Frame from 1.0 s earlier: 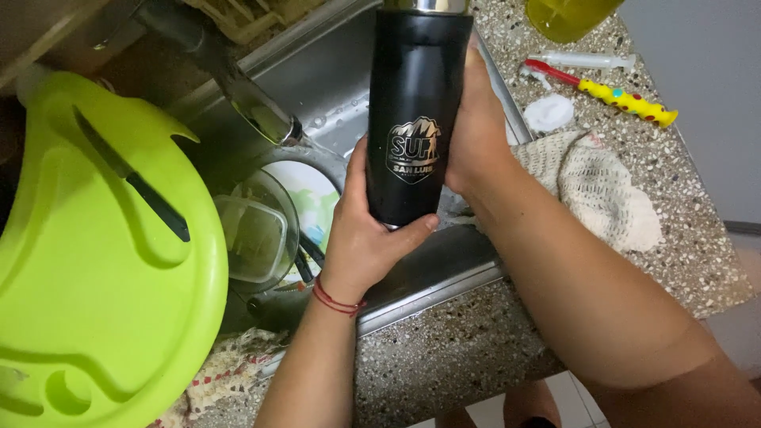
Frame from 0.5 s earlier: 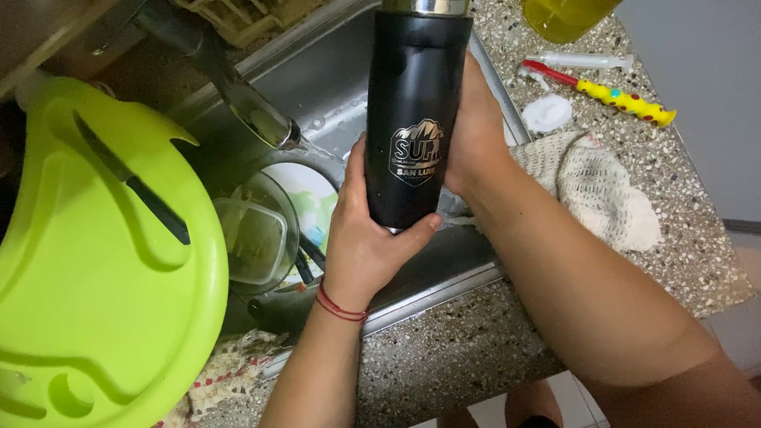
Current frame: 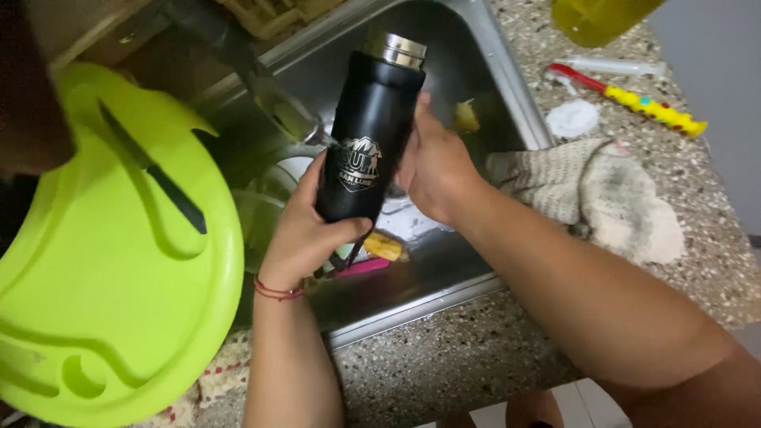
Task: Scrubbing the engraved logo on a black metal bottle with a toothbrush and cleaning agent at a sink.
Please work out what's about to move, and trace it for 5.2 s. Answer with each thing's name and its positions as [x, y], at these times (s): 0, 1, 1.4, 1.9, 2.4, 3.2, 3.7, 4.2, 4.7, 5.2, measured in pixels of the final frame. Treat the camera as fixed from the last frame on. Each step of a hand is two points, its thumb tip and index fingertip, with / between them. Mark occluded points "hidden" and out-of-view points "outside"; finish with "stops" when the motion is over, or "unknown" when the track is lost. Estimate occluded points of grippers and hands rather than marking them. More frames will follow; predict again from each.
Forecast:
black metal bottle with engraved logo: [372, 133] [382, 119] [408, 126] [458, 114] hidden hidden hidden hidden hidden outside
left hand: [367, 222]/[344, 147] [335, 180]/[286, 147] [352, 192]/[331, 169] [369, 236]/[382, 246] unknown
right hand: [423, 92]/[376, 105] [464, 90]/[445, 97] [450, 116]/[453, 80] [497, 112]/[505, 34] unknown

